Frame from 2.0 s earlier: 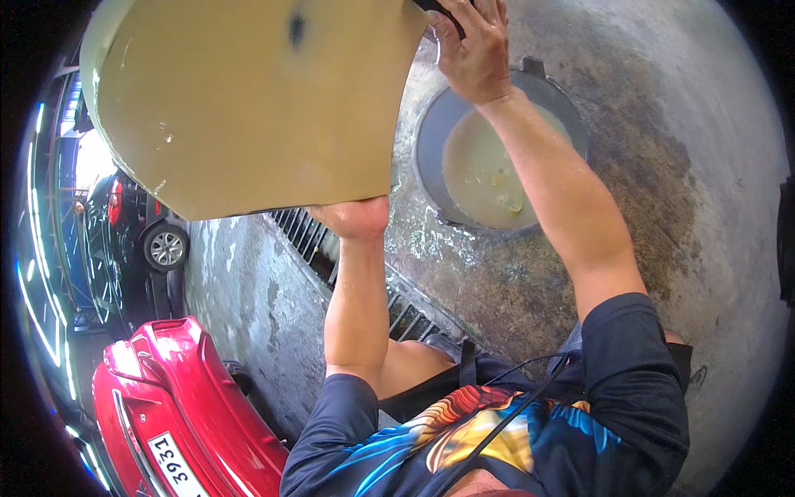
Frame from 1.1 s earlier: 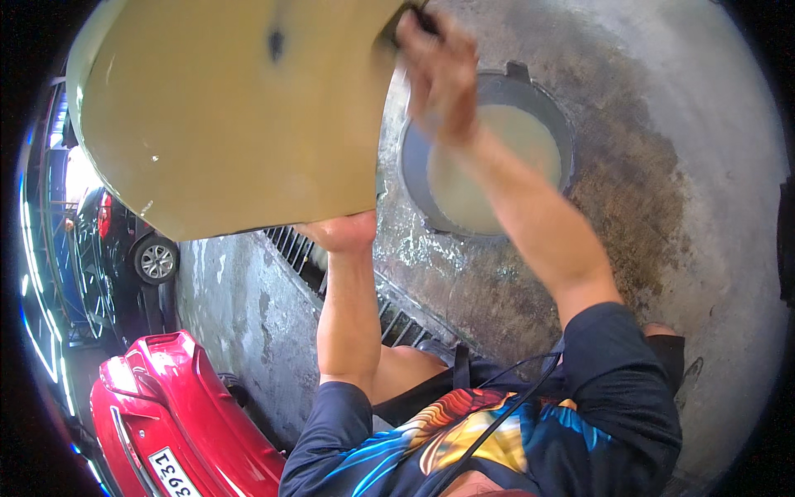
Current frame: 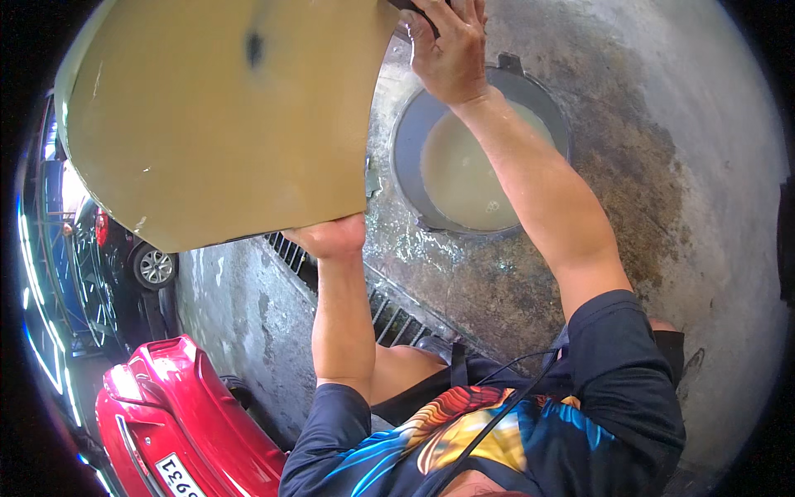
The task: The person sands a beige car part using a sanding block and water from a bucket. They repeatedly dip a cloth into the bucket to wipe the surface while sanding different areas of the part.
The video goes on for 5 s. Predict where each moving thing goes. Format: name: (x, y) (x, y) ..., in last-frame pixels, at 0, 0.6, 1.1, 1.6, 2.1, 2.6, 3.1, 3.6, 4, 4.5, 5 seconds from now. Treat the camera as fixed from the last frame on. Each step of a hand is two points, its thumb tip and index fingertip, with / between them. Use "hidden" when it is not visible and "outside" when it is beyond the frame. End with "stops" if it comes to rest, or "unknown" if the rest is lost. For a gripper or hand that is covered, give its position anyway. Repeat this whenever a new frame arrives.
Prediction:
black sanding block: (414, 7) (365, 130) (388, 39) (366, 80) (352, 91) (361, 48) (378, 10) outside outside (353, 47) (340, 154)
left hand: (320, 185)/(308, 157) (271, 189)/(292, 145) (264, 193)/(295, 142) (279, 189)/(294, 150) (294, 182)/(305, 165) (280, 183)/(296, 149) (268, 192)/(296, 150) (355, 177)/(315, 156) (329, 176)/(317, 152) (276, 187)/(298, 155) (275, 185)/(297, 154)
right hand: (399, 31)/(383, 4) (365, 139)/(343, 127) (376, 72)/(365, 42) (368, 90)/(349, 63) (357, 95)/(336, 71) (364, 79)/(341, 50) (367, 48)/(344, 18) (380, 16)/outside (374, 30)/outside (350, 98)/(321, 73) (352, 174)/(324, 177)

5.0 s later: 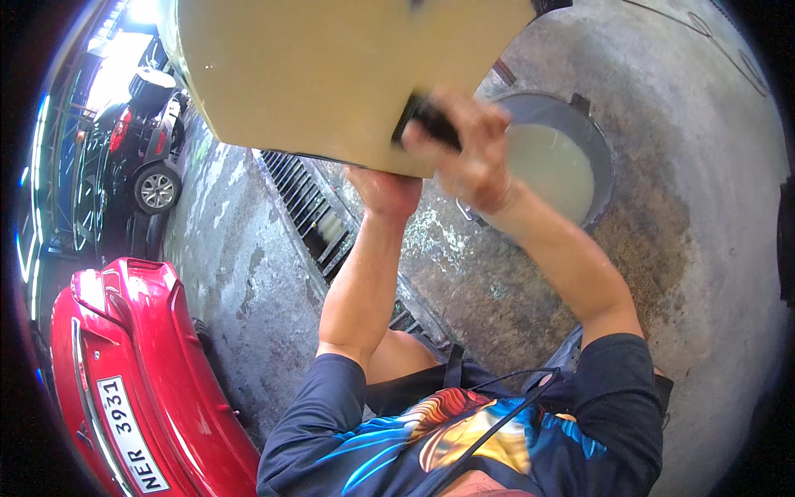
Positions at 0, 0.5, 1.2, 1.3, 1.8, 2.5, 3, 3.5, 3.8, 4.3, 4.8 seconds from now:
black sanding block: (427, 123) (418, 153) (420, 137) (411, 158) (435, 103) (603, 108) (573, 146) (571, 147) (572, 147) (572, 144) (567, 140)
left hand: (346, 132)/(378, 112) (352, 131)/(383, 108) (340, 134)/(379, 106) (341, 135)/(383, 108) (345, 129)/(380, 106) (375, 199)/(390, 194) (429, 177)/(372, 135) (448, 181)/(385, 139) (500, 118)/(443, 56) (535, 193)/(533, 158) (532, 222)/(528, 217)
right hand: (430, 146)/(407, 138) (427, 156)/(399, 146) (424, 152)/(407, 135) (414, 169)/(392, 156) (432, 144)/(411, 125) (597, 95)/(600, 66) (567, 129)/(562, 111) (564, 131)/(561, 112) (564, 131)/(562, 111) (569, 124)/(566, 111) (567, 124)/(564, 108)

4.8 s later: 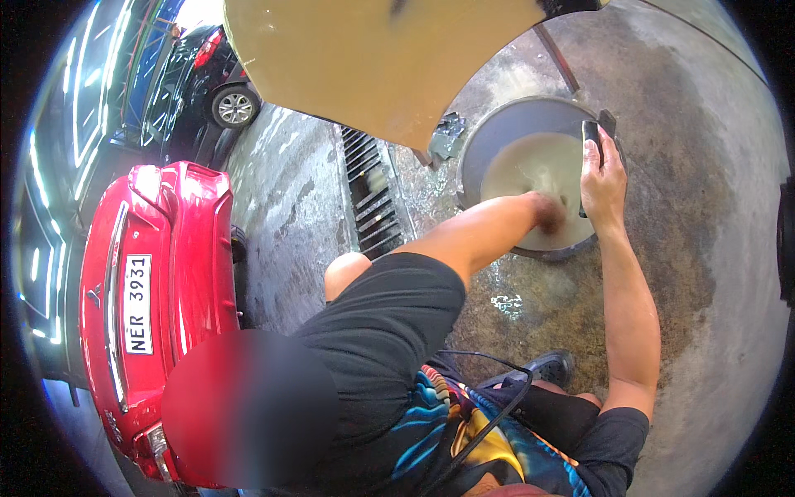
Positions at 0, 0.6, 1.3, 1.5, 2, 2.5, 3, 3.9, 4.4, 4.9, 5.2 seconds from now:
black sanding block: (590, 159) (584, 160) (579, 162) (577, 162) (569, 165) (574, 164) (568, 165) (569, 165) (563, 170) (577, 156) (576, 159)
yellow-green cloth: hidden (531, 149) (613, 172) outside (422, 125) (425, 115) (428, 105) (527, 29) (449, 183) (552, 204) (539, 217)
left hand: (549, 233)/(549, 227) (501, 102)/(526, 96) (588, 175)/(594, 140) outside (410, 136)/(422, 133) outside (414, 117)/(416, 111) (517, 20)/(537, 4) (434, 194)/(445, 181) (535, 209)/(545, 184) (410, 146)/(417, 151)
right hand: (591, 142)/(598, 126) (569, 172)/(581, 153) (572, 177)/(586, 152) (570, 176)/(581, 156) (564, 178)/(572, 157) (566, 174)/(576, 163) (562, 178)/(570, 165) (564, 180)/(572, 159) (559, 183)/(565, 165) (575, 165)/(584, 150) (574, 166)/(584, 148)

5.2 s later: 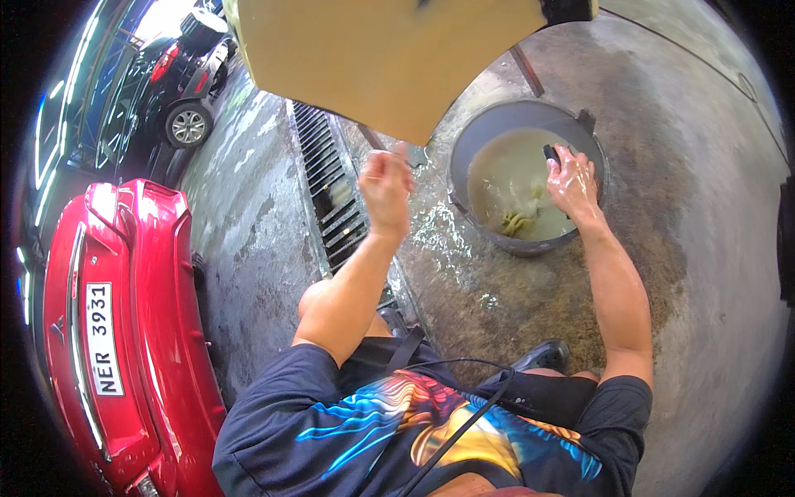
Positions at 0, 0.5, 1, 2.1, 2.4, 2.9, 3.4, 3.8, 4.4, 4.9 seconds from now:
black sanding block: (553, 157) (556, 159) (556, 163) (550, 157) (529, 108) outside outside outside outside outside
left hand: (404, 146)/(408, 152) (390, 110)/(390, 107) (357, 100)/(364, 103) (300, 131)/(341, 104) (261, 117)/(302, 88) (264, 97)/(298, 58) (267, 100)/(295, 63) (268, 102)/(297, 59) stops
right hand: (552, 163)/(559, 146) (555, 165)/(561, 148) (553, 170)/(560, 151) (545, 162)/(550, 152) (518, 115)/(514, 91) outside outside outside outside outside

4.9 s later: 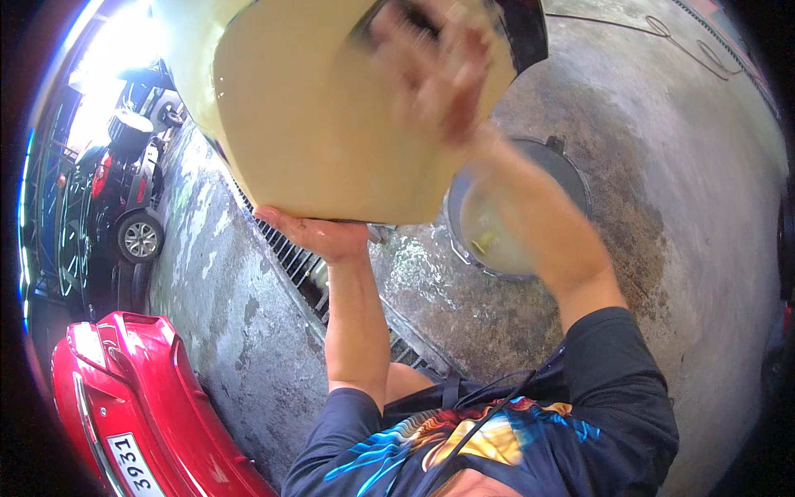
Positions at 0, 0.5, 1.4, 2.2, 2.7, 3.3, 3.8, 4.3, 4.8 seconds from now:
black sanding block: (397, 22) (393, 39) (385, 73) (328, 203) (324, 200) (361, 76) (390, 71) (393, 73) (348, 111)
left hand: (255, 221)/(269, 163) (355, 195)/(374, 183) (352, 187)/(370, 167) (359, 194)/(367, 176) (368, 187)/(374, 170) (369, 183)/(372, 167) (361, 185)/(370, 167) (368, 187)/(377, 168) (339, 177)/(355, 162)
right hand: (387, 64)/(370, 33) (403, 27)/outside (363, 126)/(341, 107) (324, 214)/(303, 210) (322, 187)/(293, 186) (360, 123)/(338, 110) (366, 119)/(342, 105) (343, 102)/(321, 91) (347, 150)/(329, 129)

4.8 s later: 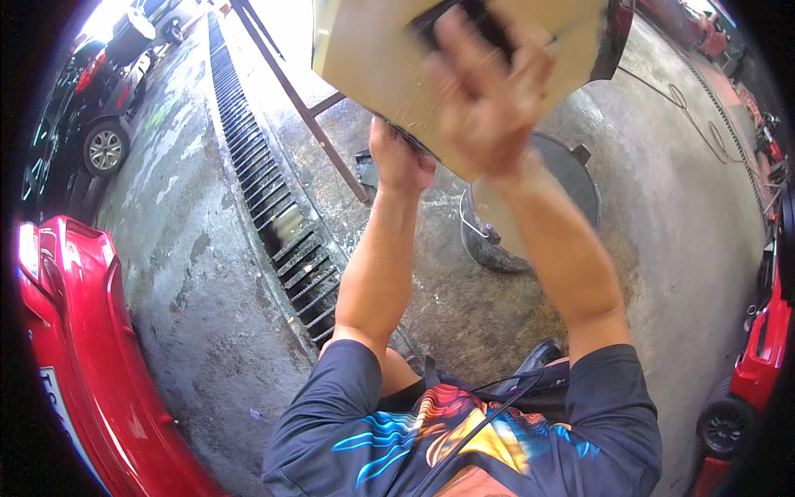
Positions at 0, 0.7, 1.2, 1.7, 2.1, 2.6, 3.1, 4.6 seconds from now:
black sanding block: (466, 30) (462, 43) (454, 43) (421, 47) outside (400, 51) outside (365, 70)
left hand: (386, 103)/(411, 93) (397, 98)/(423, 82) (396, 99)/(420, 82) (389, 102)/(410, 81) (393, 105)/(417, 88) (390, 103)/(416, 87) (304, 64)/(359, 24) (311, 48)/(355, 10)
right hand: (438, 67)/(440, 35) (421, 63)/(427, 20) (439, 67)/(441, 32) (423, 53)/(420, 10) (435, 21)/outside (410, 61)/(387, 26) outside (369, 74)/(330, 45)

